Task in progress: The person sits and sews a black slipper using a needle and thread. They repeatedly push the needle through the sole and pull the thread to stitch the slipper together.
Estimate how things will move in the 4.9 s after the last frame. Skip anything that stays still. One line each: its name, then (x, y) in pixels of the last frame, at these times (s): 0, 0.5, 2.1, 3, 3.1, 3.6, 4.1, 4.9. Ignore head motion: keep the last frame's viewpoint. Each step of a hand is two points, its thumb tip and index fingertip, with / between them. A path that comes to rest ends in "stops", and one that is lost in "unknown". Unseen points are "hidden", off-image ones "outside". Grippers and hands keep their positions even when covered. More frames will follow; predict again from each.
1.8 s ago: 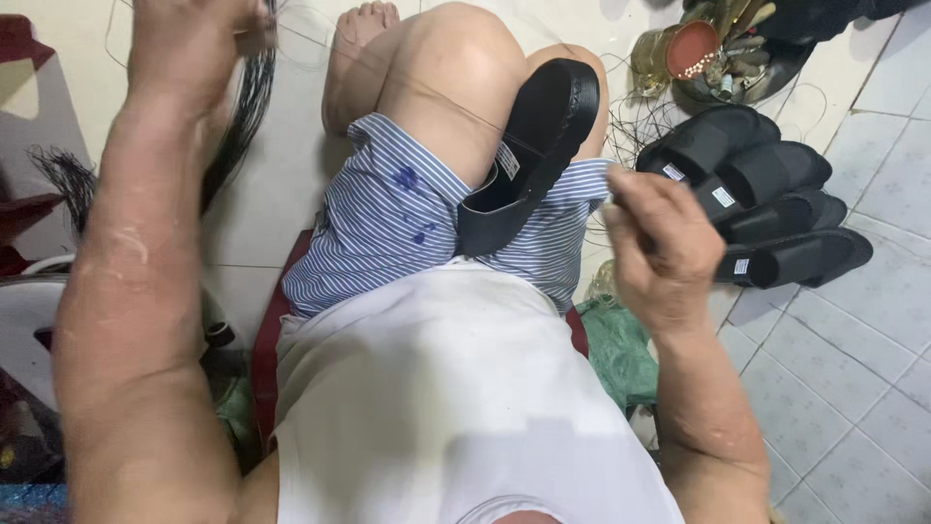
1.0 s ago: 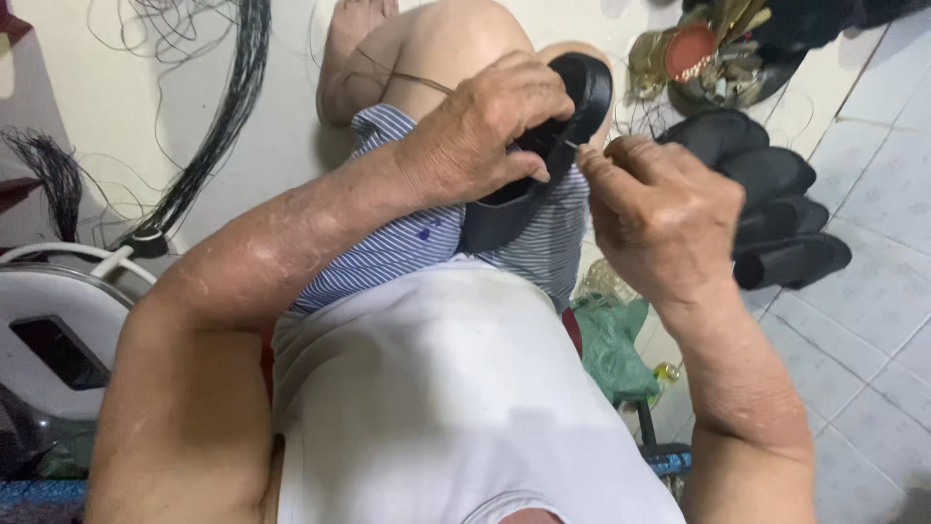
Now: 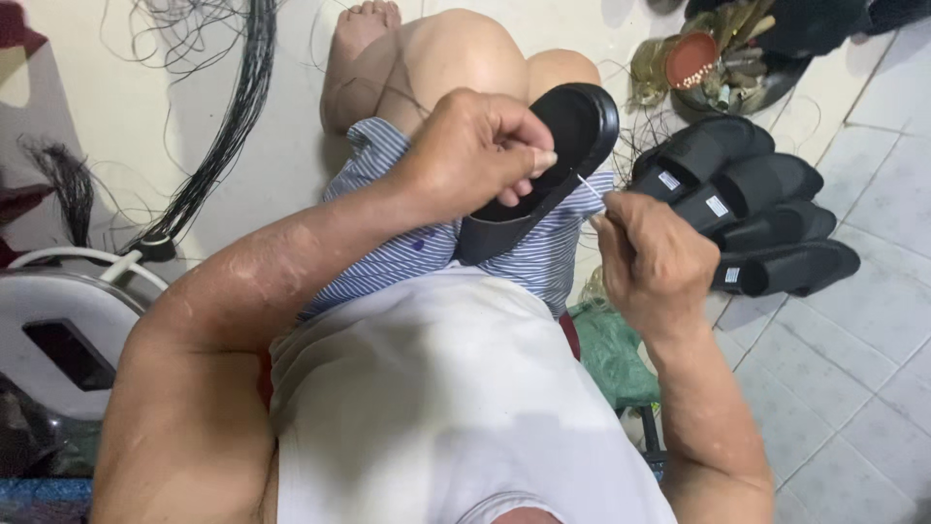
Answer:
black slipper: (550, 169) (543, 164) (536, 179) (532, 177) (532, 177) (534, 178) (531, 170) (539, 174)
wooden-handled sewing awl: (607, 202) (611, 209) (631, 213) (897, 219) (799, 219) (690, 173) (623, 189) (592, 181)
dark sewing thread: (407, 90) (406, 105) (395, 125) (437, 121) (466, 130) (389, 148) (401, 93) (405, 106)
left hand: (549, 160)/(548, 162) (545, 155)/(535, 165) (520, 214)/(518, 226) (410, 100)/(374, 47) (479, 152)/(454, 127) (529, 149)/(533, 174) outside/(215, 20) (543, 195)/(557, 130)
right hand: (605, 218)/(608, 211) (566, 190)/(574, 189) (562, 238)/(545, 206) (845, 179)/(837, 189) (758, 192)/(749, 197) (636, 181)/(638, 204) (622, 212)/(626, 183) (600, 176)/(588, 179)

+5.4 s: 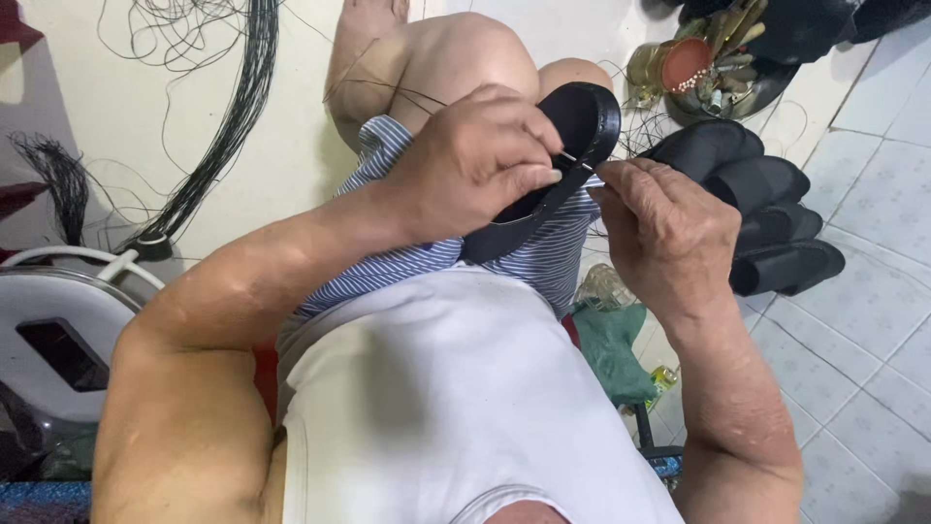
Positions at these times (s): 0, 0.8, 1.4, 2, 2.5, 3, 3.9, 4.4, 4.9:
wooden-handled sewing awl: (599, 173) (649, 235) (681, 238) (716, 164) hidden hidden (689, 172) (709, 197) (600, 175)
dark sewing thread: (415, 96) (412, 97) (419, 103) (406, 106) (490, 123) (472, 103) (403, 104) (435, 97) (431, 88)
left hand: (557, 167)/(553, 161) (559, 151)/(571, 127) (551, 152)/(552, 155) (548, 160)/(547, 165) (495, 118)/(459, 163) (453, 88)/(465, 61) (578, 78)/(551, 116) (589, 194)/(591, 159) unknown
right hand: (600, 176)/(604, 171) (638, 242)/(636, 226) (631, 220)/(633, 200) (684, 138)/(676, 132) (664, 186)/(667, 203) (656, 282)/(659, 262) (647, 170)/(633, 203) (657, 202)/(649, 193) (601, 196)/(608, 181)

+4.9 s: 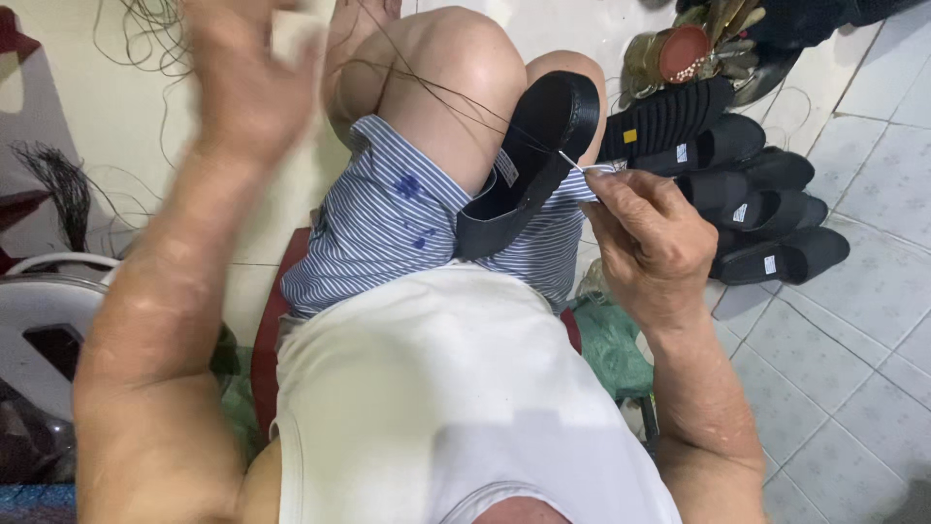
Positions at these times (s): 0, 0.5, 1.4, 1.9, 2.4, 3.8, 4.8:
wooden-handled sewing awl: (589, 173) (600, 169) (589, 164) (630, 218) (642, 206) (714, 139) (805, 237)
dark sewing thread: (415, 92) (412, 84) (383, 74) (409, 84) (404, 84) (572, 150) (466, 100)
right hand: (591, 195)/(597, 179) (611, 176)/(605, 173) (596, 171)/(596, 169) (631, 224)/(631, 221) (575, 209)/(592, 230) (621, 141)/(631, 144) (764, 204)/(756, 229)

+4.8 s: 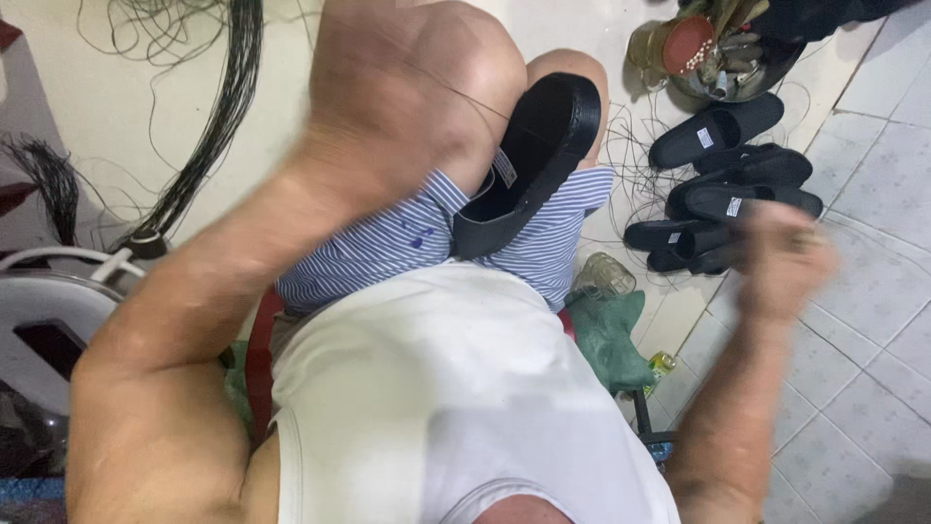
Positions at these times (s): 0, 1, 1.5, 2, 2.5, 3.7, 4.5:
wooden-handled sewing awl: (803, 237) (629, 181) (598, 165) (603, 163) (587, 141) (658, 233) (677, 172)
dark sewing thread: (463, 95) (400, 78) (405, 74) (405, 74) (405, 74) (409, 85) (404, 73)
left hand: (475, 127)/(448, 118) outside (540, 186)/(551, 107) (549, 184)/(555, 116) (556, 182)/(561, 106) (560, 126)/(560, 125) (544, 152)/(529, 168)
right hand: (763, 204)/(754, 229) (627, 207)/(635, 173) (608, 186)/(601, 173) (617, 186)/(606, 166) (610, 156)/(583, 149) (657, 233)/(649, 227) (640, 186)/(625, 185)

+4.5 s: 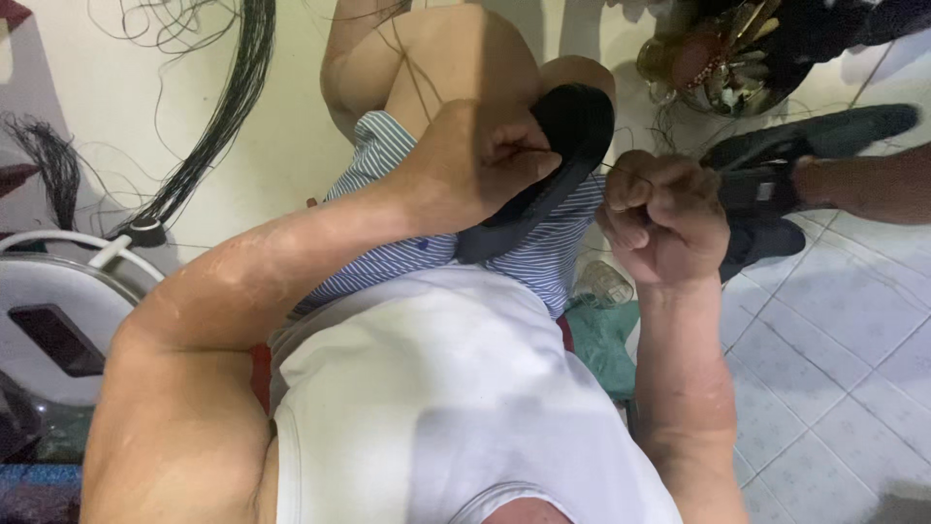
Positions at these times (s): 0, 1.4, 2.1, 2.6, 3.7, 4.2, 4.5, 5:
wooden-handled sewing awl: (684, 189) (836, 236) (716, 179) (612, 167) (604, 145) (610, 155) (608, 154) (665, 239)
dark sewing thread: (419, 80) (473, 100) (430, 95) (451, 75) (438, 56) (397, 38) (431, 53) (423, 44)
left hand: (553, 164)/(538, 179) (430, 88)/(428, 89) (597, 154)/(580, 167) outside/(345, 9) (566, 170)/(578, 113) (541, 70)/(574, 72) (552, 151)/(553, 147) (554, 116)/(559, 102)
right hand: (647, 201)/(632, 200) (792, 212)/(797, 215) (645, 165)/(645, 188) (614, 192)/(622, 172) (616, 144)/(601, 134) (619, 159)/(633, 181) (611, 159)/(621, 173) (610, 225)/(646, 203)

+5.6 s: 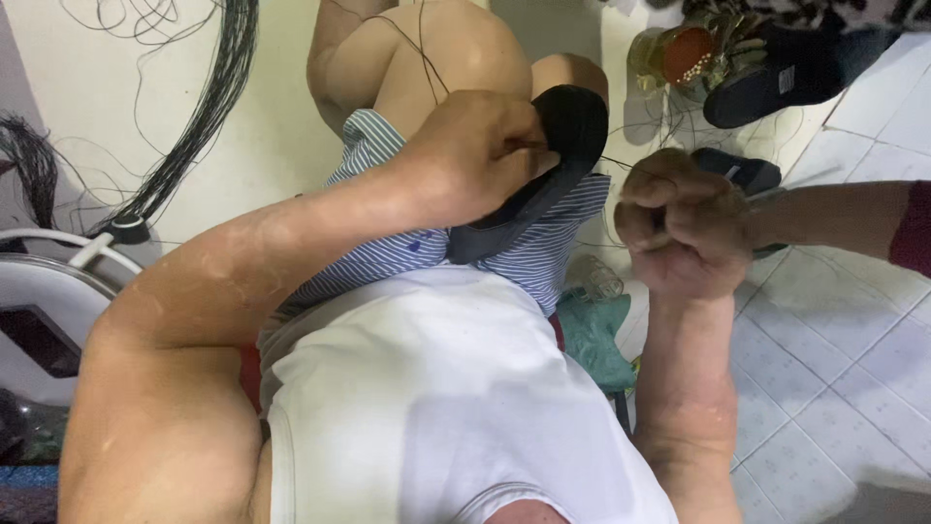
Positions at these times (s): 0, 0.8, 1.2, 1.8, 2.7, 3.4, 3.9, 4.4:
black slipper: (541, 172) (535, 171) (535, 171) (533, 176) (550, 193) (569, 185) (551, 172) (525, 182)
wooden-handled sewing awl: (713, 211) hidden hidden (683, 159) (649, 238) (650, 237) (688, 286) (576, 229)
dark sewing thread: (429, 65) (446, 40) (453, 76) (432, 39) (469, 88) (447, 81) (470, 94) (441, 136)
left hand: (551, 158)/(524, 171) (511, 102)/(462, 138) unknown
right hand: (665, 212)/(632, 196) (637, 189)/(648, 192) (618, 244)/(614, 252) (655, 142)/(648, 188) (605, 203)/(600, 224) (611, 198)/(619, 237) (635, 230)/(619, 248) (574, 245)/(583, 232)

